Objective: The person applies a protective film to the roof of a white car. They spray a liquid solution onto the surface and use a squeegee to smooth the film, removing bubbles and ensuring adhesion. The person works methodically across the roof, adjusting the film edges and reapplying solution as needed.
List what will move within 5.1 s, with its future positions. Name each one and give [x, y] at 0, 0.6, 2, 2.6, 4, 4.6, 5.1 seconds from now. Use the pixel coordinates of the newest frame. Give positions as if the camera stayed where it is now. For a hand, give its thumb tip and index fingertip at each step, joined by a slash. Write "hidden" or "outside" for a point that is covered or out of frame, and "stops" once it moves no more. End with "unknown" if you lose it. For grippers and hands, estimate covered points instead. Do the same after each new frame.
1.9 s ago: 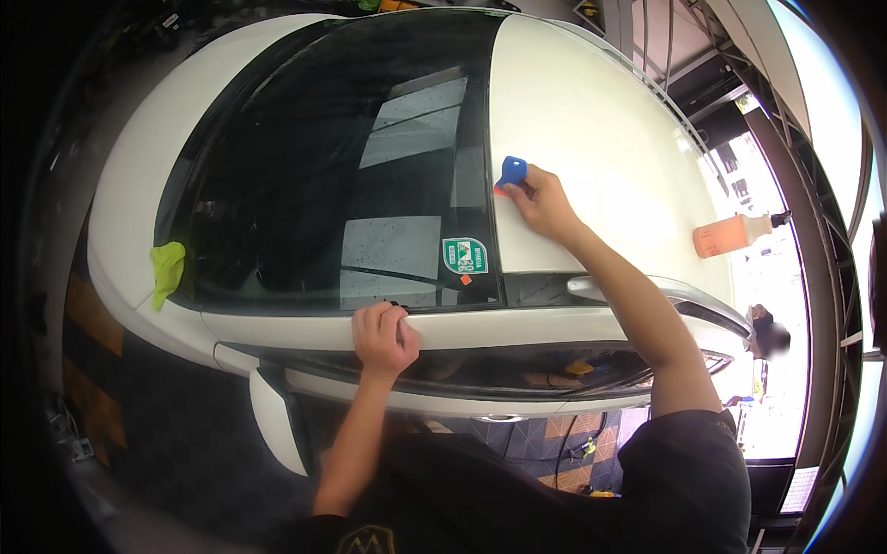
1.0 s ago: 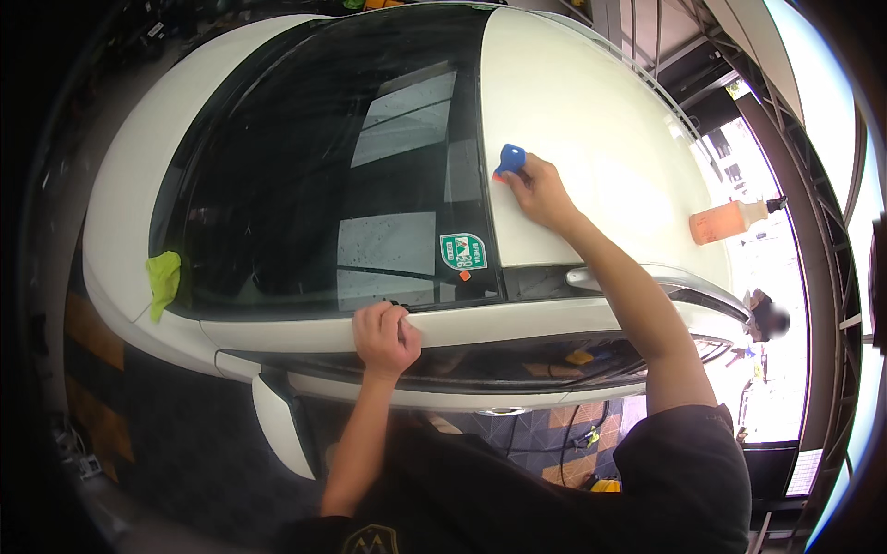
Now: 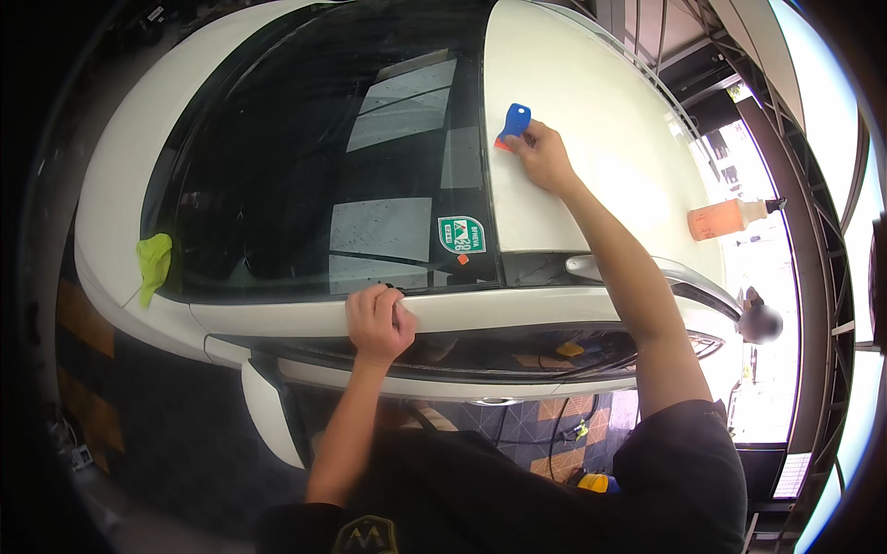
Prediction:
blue squeegee with orange blade: [514, 125] [507, 177] [507, 165] [499, 152] [522, 196] [512, 198] [532, 180]
right hand: [508, 146]/[512, 143] [503, 184]/[504, 176] [503, 178]/[504, 172] [498, 171]/[494, 165] [514, 208]/[517, 203] [509, 206]/[518, 201] [512, 210]/[527, 217]

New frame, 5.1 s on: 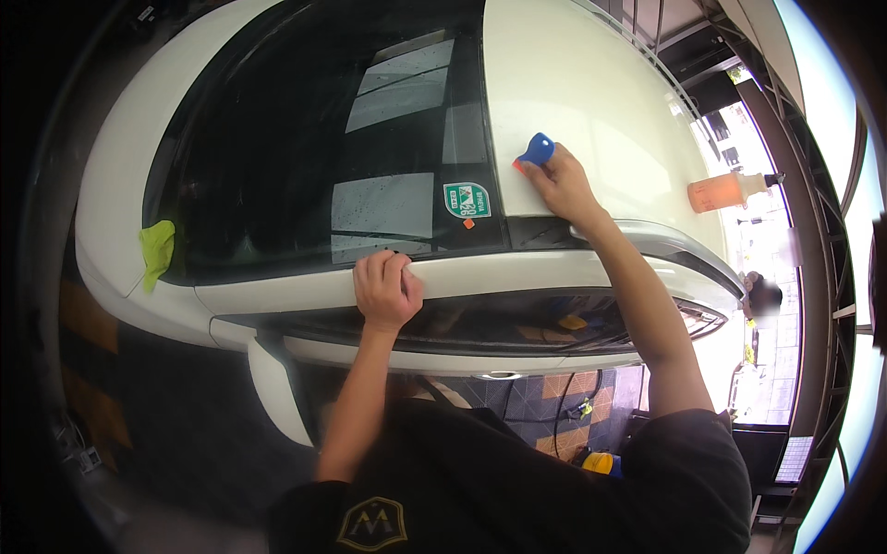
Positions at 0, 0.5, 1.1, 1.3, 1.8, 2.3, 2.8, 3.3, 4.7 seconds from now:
blue squeegee with orange blade: [536, 151] [559, 157] [613, 172] [654, 201] [644, 191] [634, 182] [655, 204] [658, 199] [662, 201]
spray bottle of orange solution: [725, 191] [725, 191] [725, 191] [725, 191] [725, 191] [724, 196] [802, 207] [401, 367] [424, 244]
left hand: [404, 271]/[405, 261] [402, 267]/[403, 257] [376, 260]/[378, 255] [441, 217]/[445, 211] [744, 194]/[744, 148] [764, 196]/[758, 189] unknown
right hand: [518, 181]/[532, 188] [536, 185]/[542, 185] [605, 182]/[606, 187] [648, 200]/[644, 202] [637, 199]/[638, 198] [624, 204]/[634, 187] [654, 199]/[648, 200] stops

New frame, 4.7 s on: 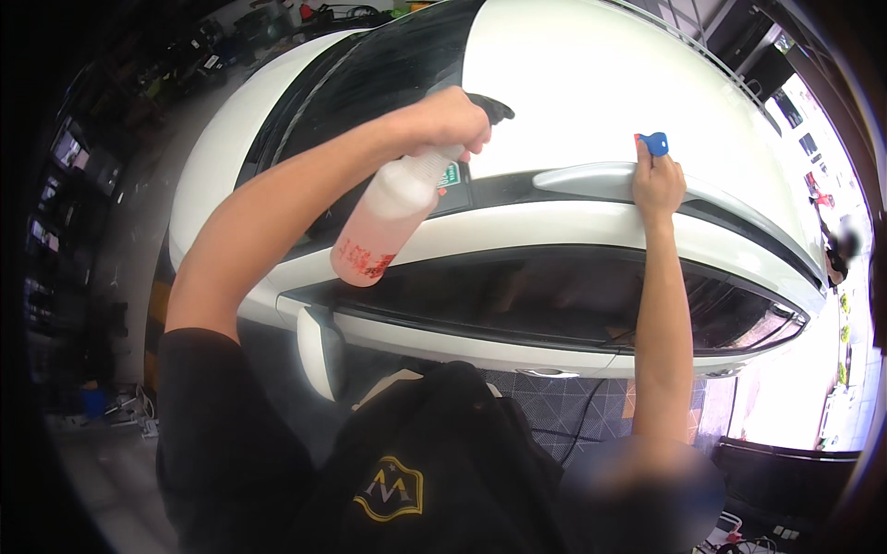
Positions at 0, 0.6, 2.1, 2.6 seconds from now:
blue squeegee with orange blade: [654, 144] [630, 142] [637, 138] [576, 155]
spray bottle of orange solution: [395, 205] [716, 69] [744, 131] [744, 131]
left hand: [472, 136]/[478, 137] [766, 10]/[770, 17] [416, 214]/[416, 203] [422, 225]/[421, 212]
right hand: [640, 143]/[638, 146] [626, 144]/[629, 151] [625, 139]/[631, 142] [565, 158]/[576, 158]

